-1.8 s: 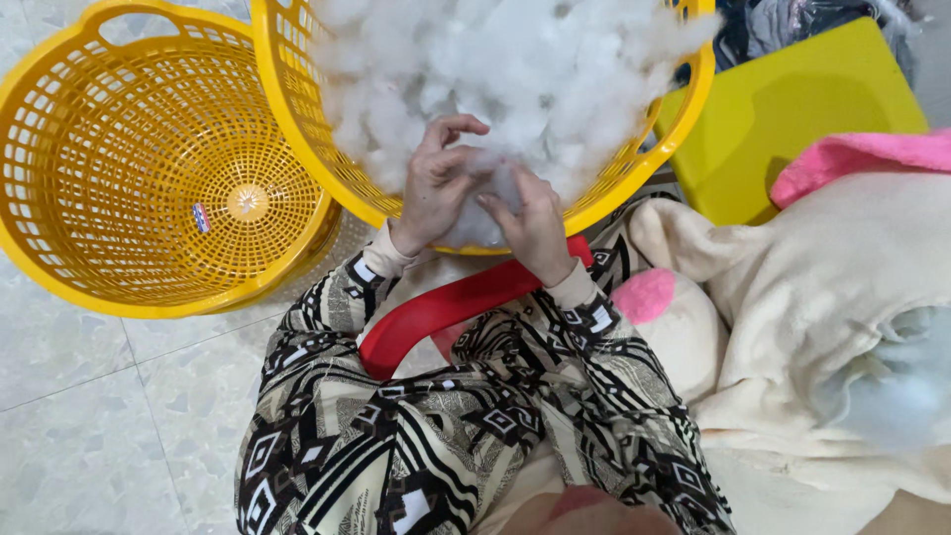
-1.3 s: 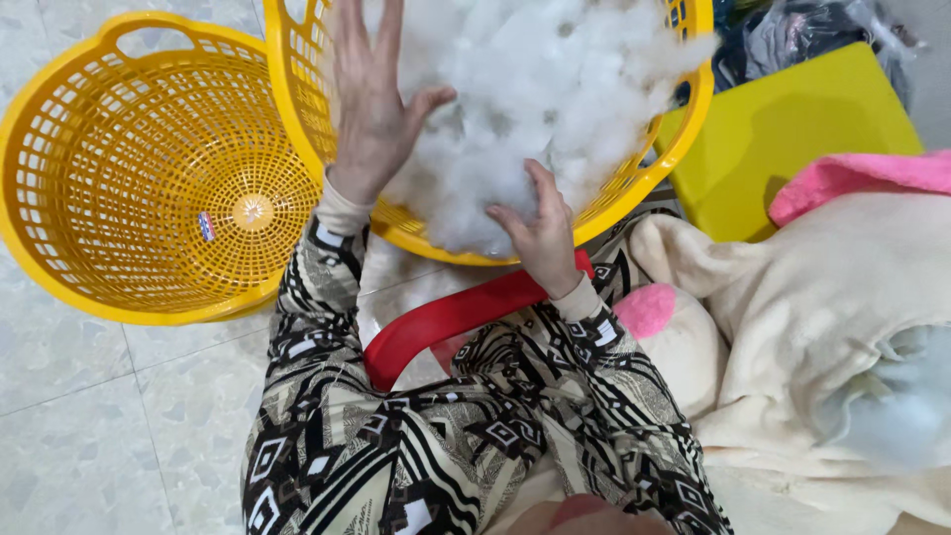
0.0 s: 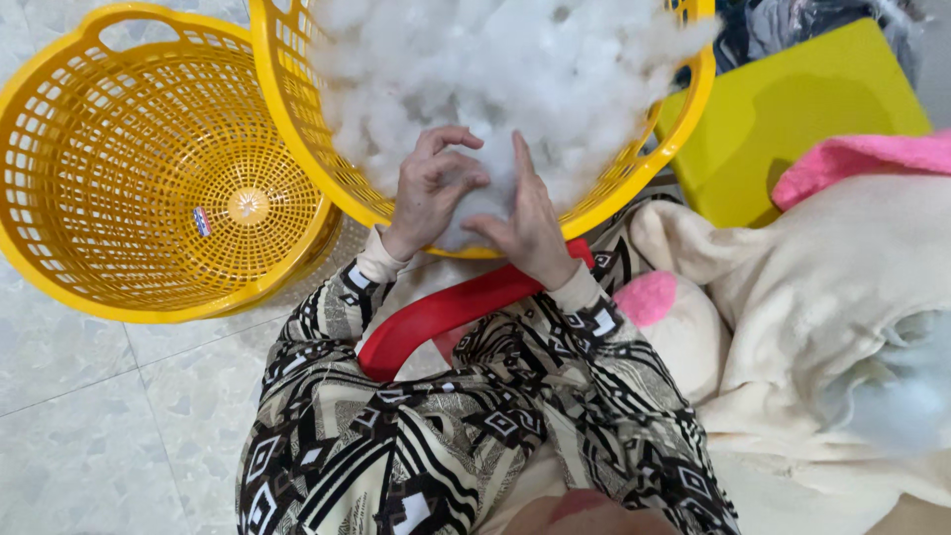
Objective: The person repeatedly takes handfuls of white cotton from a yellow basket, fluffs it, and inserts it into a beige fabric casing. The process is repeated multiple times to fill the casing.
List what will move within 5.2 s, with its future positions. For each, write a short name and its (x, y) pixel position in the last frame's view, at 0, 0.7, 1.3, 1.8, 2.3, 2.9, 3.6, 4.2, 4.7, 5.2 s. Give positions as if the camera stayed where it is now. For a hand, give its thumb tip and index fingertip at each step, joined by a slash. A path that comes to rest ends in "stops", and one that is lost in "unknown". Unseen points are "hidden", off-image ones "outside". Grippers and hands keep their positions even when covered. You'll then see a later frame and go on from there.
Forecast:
handful of white cotton: (483, 190) (484, 191) (483, 196) (478, 193) (498, 202) (498, 206) (482, 181) (500, 200) (498, 194) (497, 185)
left hand: (484, 178)/(480, 168) (471, 170)/(476, 115) (431, 71)/(419, 38) (378, 86)/(392, 68) (489, 169)/(500, 94) (505, 214)/(516, 200) (478, 165)/(486, 153) (429, 113)/(390, 45) (487, 161)/(491, 148) (422, 110)/(391, 11)
right hand: (478, 218)/(521, 149) (489, 205)/(504, 185) (492, 207)/(504, 191) (494, 214)/(504, 199) (497, 204)/(510, 184) (518, 208)/(521, 200) (471, 216)/(488, 174) (505, 201)/(508, 175) (512, 192)/(507, 174) (499, 194)/(508, 167)

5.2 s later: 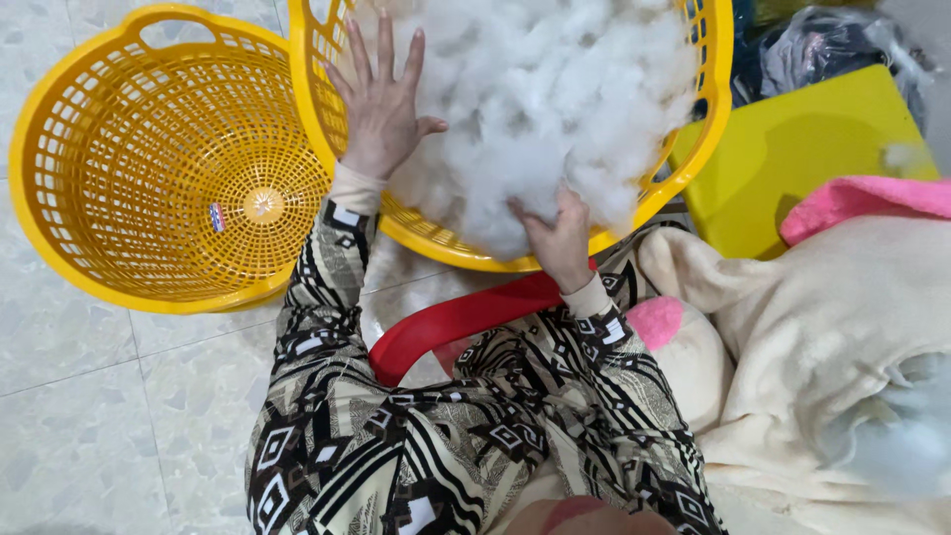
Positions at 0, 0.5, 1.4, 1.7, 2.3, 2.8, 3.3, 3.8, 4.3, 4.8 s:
handful of white cotton: (513, 193) (512, 185) (514, 203) (523, 220) (479, 222) (411, 169) (381, 168) (465, 169) (512, 199) (487, 174)
left hand: (444, 116)/(422, 18) (514, 218)/(505, 109) (517, 249)/(477, 135) (511, 223)/(519, 195) (444, 226)/(467, 206) (392, 177)/(393, 147) (377, 164)/(371, 139) (427, 178)/(419, 118) (478, 203)/(497, 180) (452, 150)/(445, 110)
right hand: (514, 202)/(525, 177) (525, 196)/(543, 158) (550, 158)/(557, 118) (554, 182)/(553, 173) (562, 119)/(580, 69) (559, 207)/(582, 140) (491, 224)/(481, 197) (516, 194)/(515, 154) (563, 192)/(568, 164) (492, 208)/(540, 123)

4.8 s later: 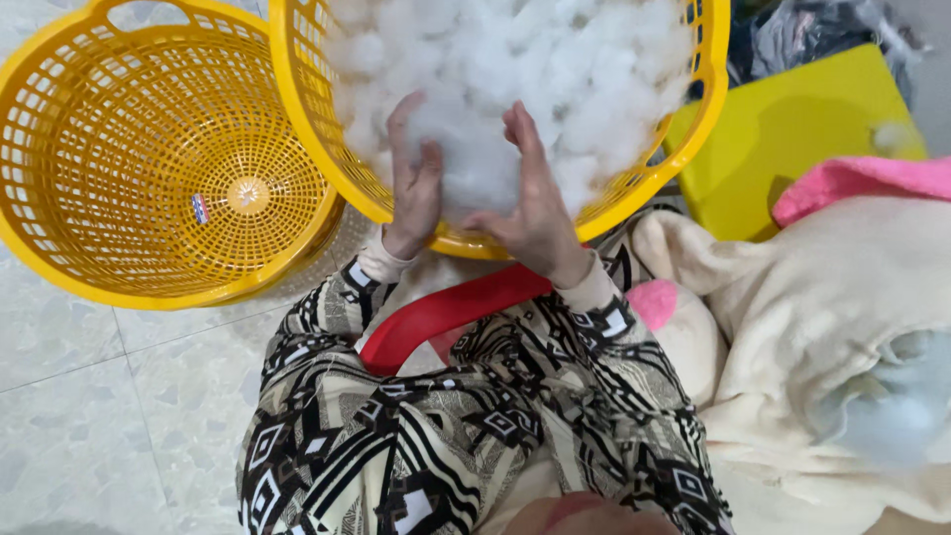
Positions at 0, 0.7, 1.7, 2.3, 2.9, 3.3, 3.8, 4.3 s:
handful of white cotton: (473, 163) (531, 160) (571, 146) (510, 182) (475, 153) (540, 27) (521, 58) (524, 43)
left hand: (435, 139)/(426, 96) (456, 151)/(474, 78) (511, 192)/(498, 85) (494, 167)/(500, 140) (471, 154)/(461, 121) (524, 59)/(528, 9) (499, 52)/(509, 16) (501, 42)/(510, 26)
right hand: (479, 198)/(525, 109) (534, 178)/(562, 129) (601, 151)/(612, 126) (563, 183)/(555, 157) (569, 105)/(614, 32) (577, 32)/outside (537, 78)/(532, 33) (539, 67)/(541, 48)

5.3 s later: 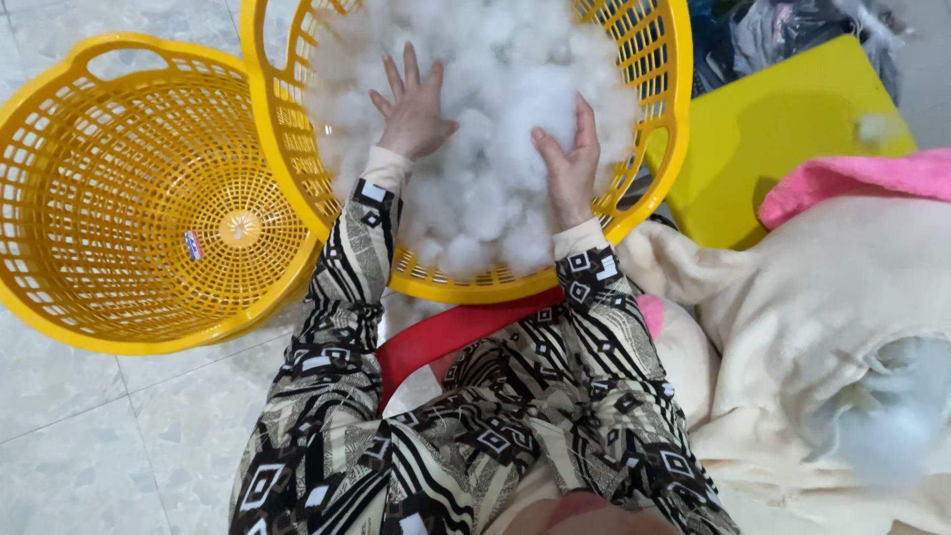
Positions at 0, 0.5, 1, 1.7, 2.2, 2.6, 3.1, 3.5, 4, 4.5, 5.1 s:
handful of white cotton: (539, 116) (525, 124) (573, 115) (543, 122) (558, 132) (556, 127) (549, 142) (457, 73) (515, 100) (510, 132) (555, 111)
left hand: (447, 115)/(441, 50) (507, 103)/(505, 92) (478, 111)/(464, 69) (520, 123)/(509, 77) (455, 93)/(440, 52) (464, 126)/(453, 126) (531, 171)/(534, 157) (471, 101)/(465, 83) (501, 116)/(489, 81) (403, 72)/(408, 63) (445, 124)/(445, 103)
right hand: (537, 131)/(568, 86) (513, 156)/(521, 128) (563, 125)/(573, 110) (541, 142)/(555, 112) (570, 133)/(572, 118) (577, 130)/(570, 121) (586, 123)/(579, 110) (577, 128)/(566, 100) (530, 143)/(556, 86) (531, 151)/(528, 128) (558, 138)/(578, 107)

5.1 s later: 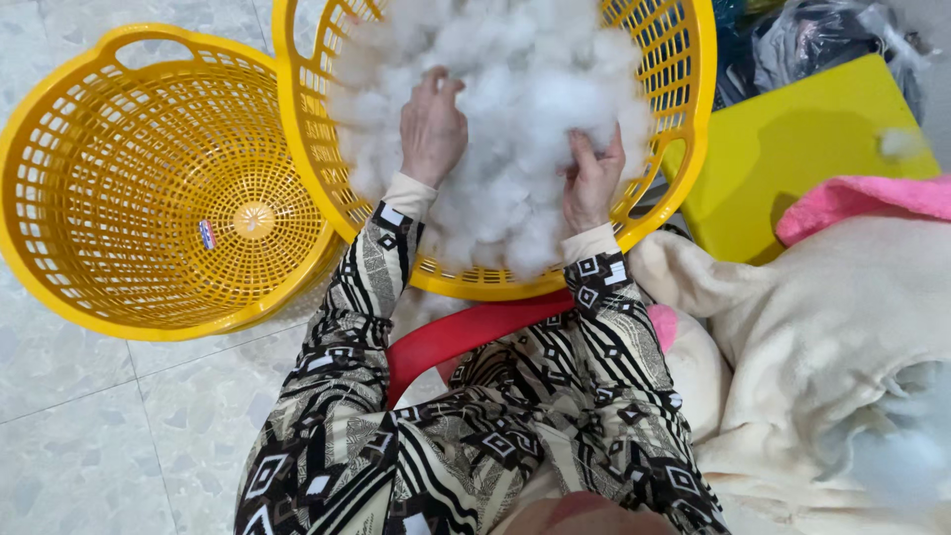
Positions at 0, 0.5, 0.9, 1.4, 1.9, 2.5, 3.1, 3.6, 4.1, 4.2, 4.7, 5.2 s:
handful of white cotton: (572, 107) (536, 123) (445, 67) (439, 64) (532, 138) (622, 132) (598, 127) (541, 144) (475, 156) (466, 135) (483, 132) (522, 126)
left hand: (458, 115)/(460, 93) (533, 145)/(539, 118) (459, 80)/(460, 76) (398, 81)/(394, 62) (519, 117)/(521, 109) (410, 62)/(421, 35) (474, 148)/(476, 114) (523, 164)/(540, 135) (460, 159)/(467, 140) (461, 152)/(458, 125) (458, 145)/(458, 124) (357, 117)/(358, 67)
right hand: (573, 134)/(596, 104) (558, 135)/(567, 130) (617, 120)/(617, 97) (548, 160)/(566, 149) (538, 149)/(543, 114) (616, 144)/(654, 121) (581, 139)/(608, 115) (555, 155)/(579, 103) (584, 76)/(591, 40) (536, 92)/(554, 35) (523, 130)/(531, 91) (553, 135)/(552, 131)

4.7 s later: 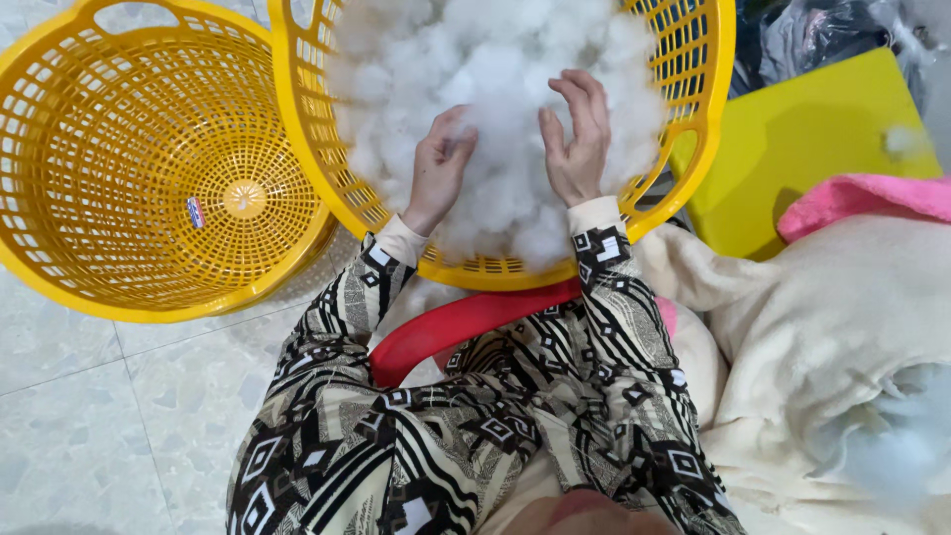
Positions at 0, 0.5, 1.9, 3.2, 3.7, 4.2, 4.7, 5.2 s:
handful of white cotton: (498, 122) (537, 116) hidden hidden hidden hidden hidden hidden
beige plush fabric casing: (825, 363) (825, 363) (825, 363) (755, 422) (763, 419) (772, 416) (788, 427) (782, 439)
clump of white cotton stuffing: (896, 464) (896, 464) (896, 464) (896, 464) (844, 479) (937, 517) (894, 478) outside
left hand: (472, 135)/(473, 114) (373, 104)/(376, 53) (501, 144)/(500, 101) (847, 387)/(851, 373) unknown
right hand: (538, 120)/(548, 80) (568, 126)/(567, 122) (606, 199)/(626, 164) (853, 437)/(895, 413) (787, 437)/(799, 437) (914, 475)/(948, 480) (851, 453)/(870, 436) outside

